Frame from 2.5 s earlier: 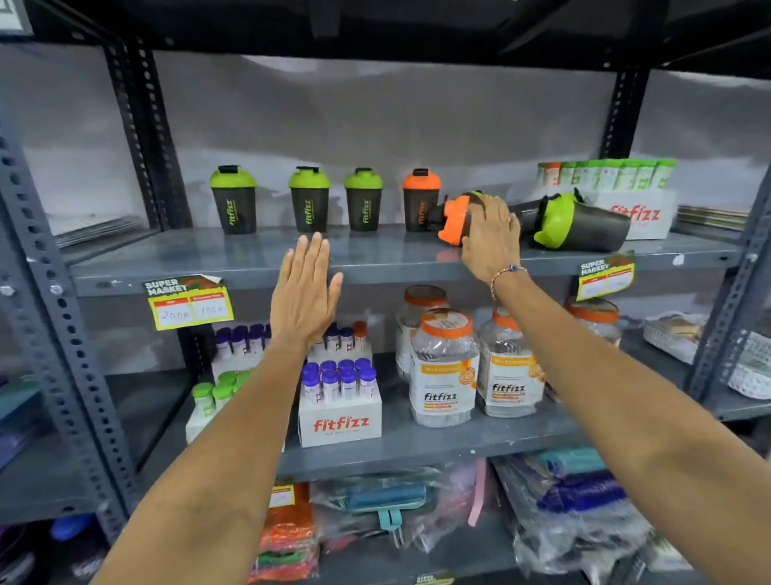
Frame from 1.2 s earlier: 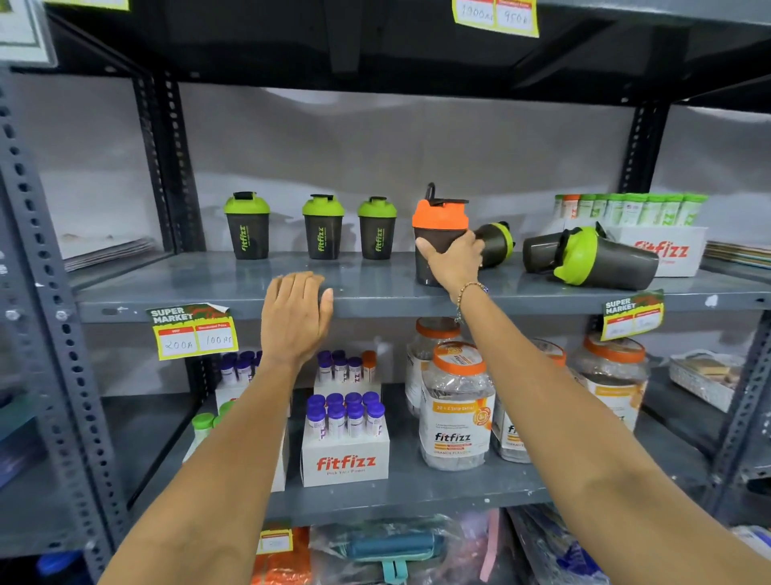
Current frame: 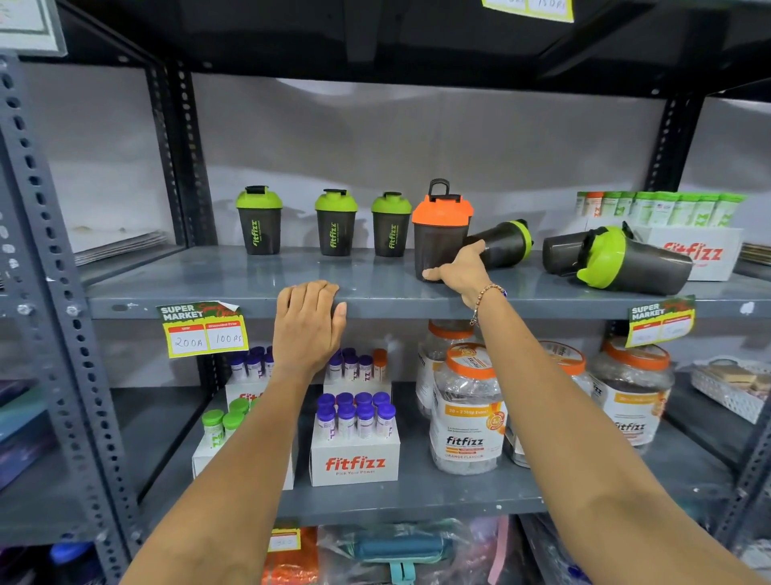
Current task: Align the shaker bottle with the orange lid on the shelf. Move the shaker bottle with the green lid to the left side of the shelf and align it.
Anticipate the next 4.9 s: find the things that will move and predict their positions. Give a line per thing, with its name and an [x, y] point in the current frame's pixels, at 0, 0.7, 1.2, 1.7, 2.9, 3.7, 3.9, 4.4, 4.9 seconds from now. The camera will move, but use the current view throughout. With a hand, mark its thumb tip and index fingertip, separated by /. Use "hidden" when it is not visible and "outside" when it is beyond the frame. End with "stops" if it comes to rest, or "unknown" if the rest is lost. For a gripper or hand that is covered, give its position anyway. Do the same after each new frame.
black shaker bottle with green lid: [634, 264] [634, 264] [634, 264] [634, 264] [634, 264] [584, 257] [523, 248] [329, 232] [213, 233]
left hand: [339, 301]/[326, 292] [339, 302]/[326, 294] [339, 299]/[325, 291] [338, 299]/[325, 292] [476, 313]/[451, 302] [503, 314]/[483, 294] [454, 313]/[435, 293] [223, 299]/[214, 298] [148, 302]/[149, 291]
right hand: [424, 276]/[479, 248] [418, 280]/[472, 254] [423, 282]/[470, 252] [425, 278]/[466, 252] [569, 264]/[563, 246] [583, 288]/[600, 240] [516, 283]/[546, 229] [295, 254]/[343, 214] [167, 236]/[239, 229]

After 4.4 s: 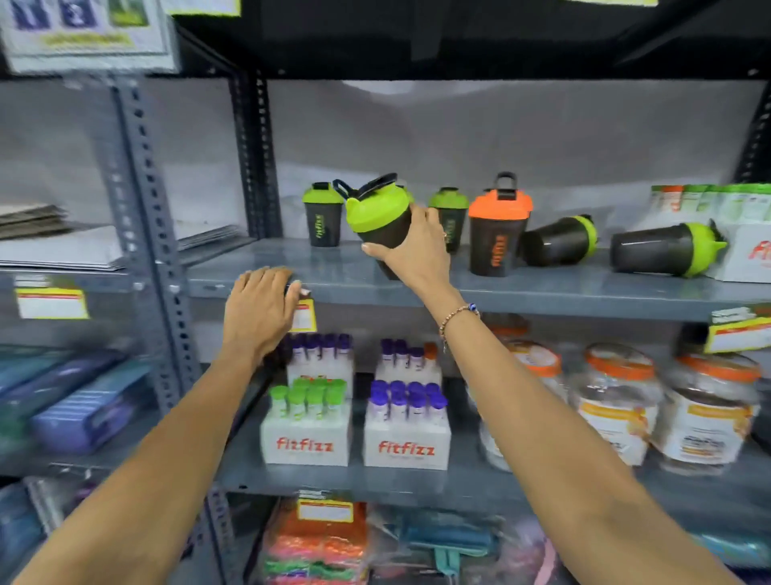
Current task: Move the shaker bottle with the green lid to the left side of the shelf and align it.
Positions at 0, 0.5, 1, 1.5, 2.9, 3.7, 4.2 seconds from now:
black shaker bottle with green lid: [387, 224] [284, 224] [284, 224] [283, 223] [282, 225] [274, 225] [272, 225]
left hand: [291, 283]/[282, 283] [228, 284]/[228, 275] stops
right hand: [357, 244]/[401, 207] [245, 226]/[305, 221] [256, 260]/[303, 232] [251, 262]/[306, 233] [267, 269]/[303, 239] [250, 268]/[300, 225] [255, 270]/[298, 229]

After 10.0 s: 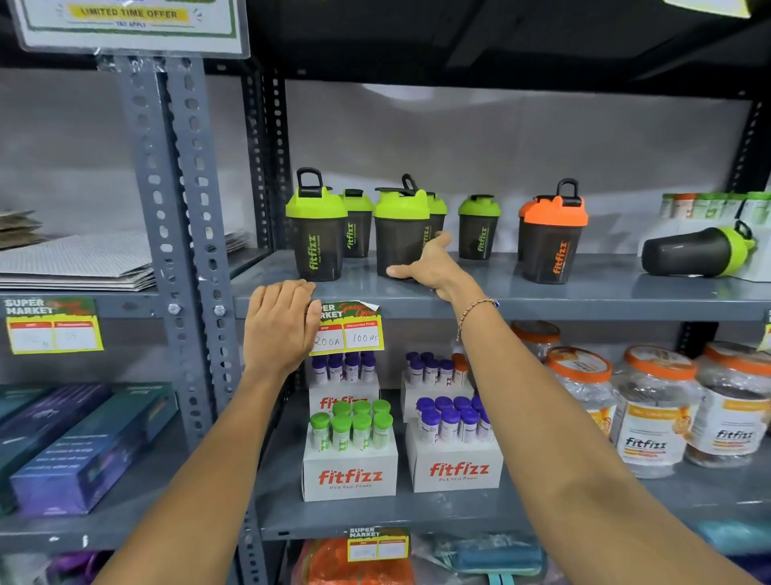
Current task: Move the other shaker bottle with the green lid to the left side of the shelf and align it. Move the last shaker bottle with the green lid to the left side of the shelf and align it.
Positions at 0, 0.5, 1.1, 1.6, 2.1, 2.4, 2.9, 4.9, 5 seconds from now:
black shaker bottle with green lid: [696, 252] [696, 252] [696, 252] [696, 252] [696, 252] [696, 252] [696, 252] [652, 240] [647, 238]
left hand: [311, 295]/[302, 286] [311, 296]/[302, 287] [311, 296]/[302, 287] [311, 295]/[302, 288] [310, 295]/[303, 287] [311, 296]/[303, 289] [311, 298]/[304, 289] [553, 296]/[529, 291] [545, 297]/[523, 290]
right hand: [390, 272]/[436, 243] [387, 273]/[439, 239] [389, 278]/[436, 240] [402, 280]/[429, 241] [382, 276]/[429, 234] [387, 277]/[431, 236] [389, 274]/[432, 241] [668, 231]/[683, 262] [653, 232]/[677, 259]

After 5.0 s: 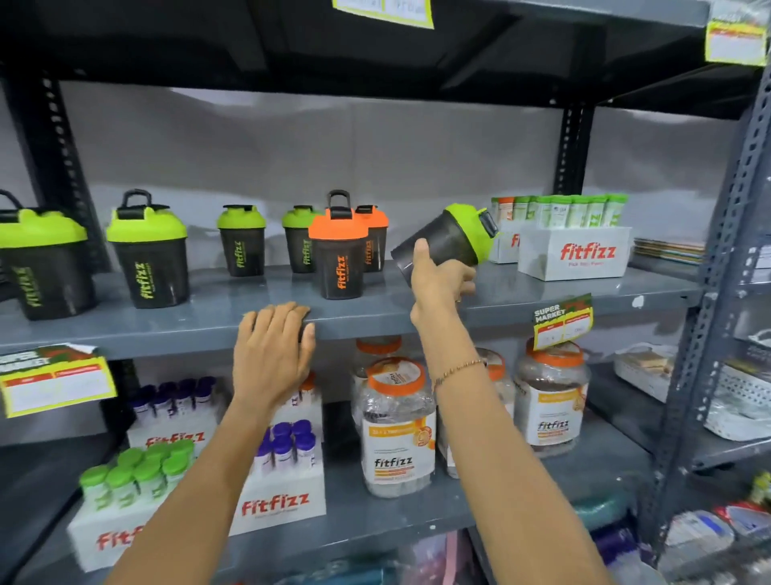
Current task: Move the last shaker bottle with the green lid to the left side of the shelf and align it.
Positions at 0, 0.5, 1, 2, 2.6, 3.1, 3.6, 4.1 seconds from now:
black shaker bottle with green lid: [443, 245] [250, 247] [246, 255] [246, 254] [241, 256] [244, 255] [246, 255] [234, 254]
left hand: [300, 319]/[290, 311] [180, 325]/[173, 323] [176, 329]/[172, 322] [176, 328]/[171, 323] [175, 330]/[171, 326] [176, 330]/[172, 326] [177, 331]/[172, 327] [180, 289]/[181, 298]
right hand: [404, 244]/[444, 268] [236, 274]/[290, 243] [244, 282]/[307, 253] [234, 293]/[301, 258] [232, 299]/[296, 260] [235, 296]/[297, 260] [237, 302]/[294, 259] [250, 286]/[280, 266]

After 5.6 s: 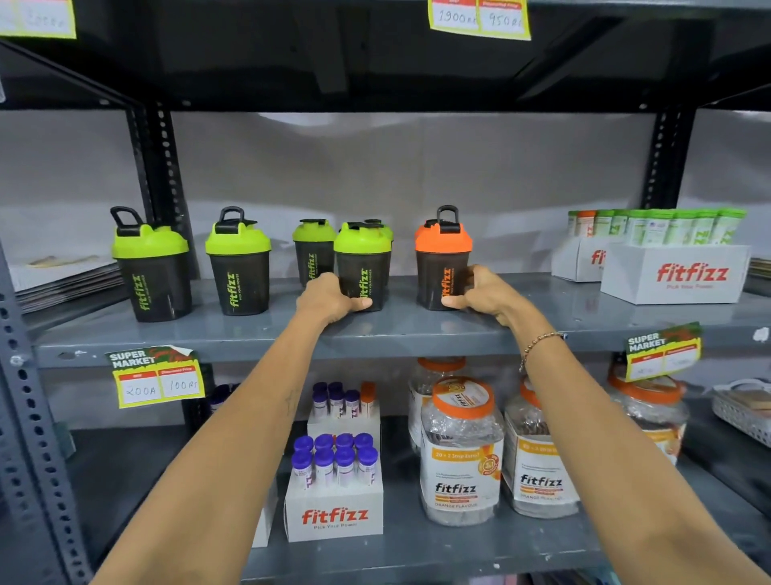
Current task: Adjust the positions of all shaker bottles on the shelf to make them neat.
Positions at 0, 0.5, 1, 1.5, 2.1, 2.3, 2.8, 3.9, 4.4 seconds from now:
black shaker bottle with green lid: [154, 273] [154, 273] [154, 273] [154, 273] [154, 273] [158, 272] [160, 273] [201, 267] [202, 268]
black shaker bottle with green lid: [240, 268] [240, 268] [240, 268] [240, 268] [240, 268] [243, 268] [247, 269] [293, 265] [293, 266]
black shaker bottle with green lid: [363, 267] [374, 265] [375, 265] [376, 265] stops
left hand: [374, 301]/[348, 294] [380, 299]/[354, 291] [380, 298]/[350, 289] [378, 301]/[350, 291] [140, 275]/[108, 278] [164, 310]/[132, 276] [169, 323]/[158, 306] [206, 308]/[198, 299] [208, 309]/[201, 300]
right hand: [446, 302]/[450, 284] [455, 300]/[467, 277] [451, 302]/[464, 280] [450, 306]/[467, 284] [270, 282]/[287, 272] [228, 303]/[290, 267] [236, 310]/[272, 282] [288, 306]/[305, 286] [290, 307]/[304, 287]

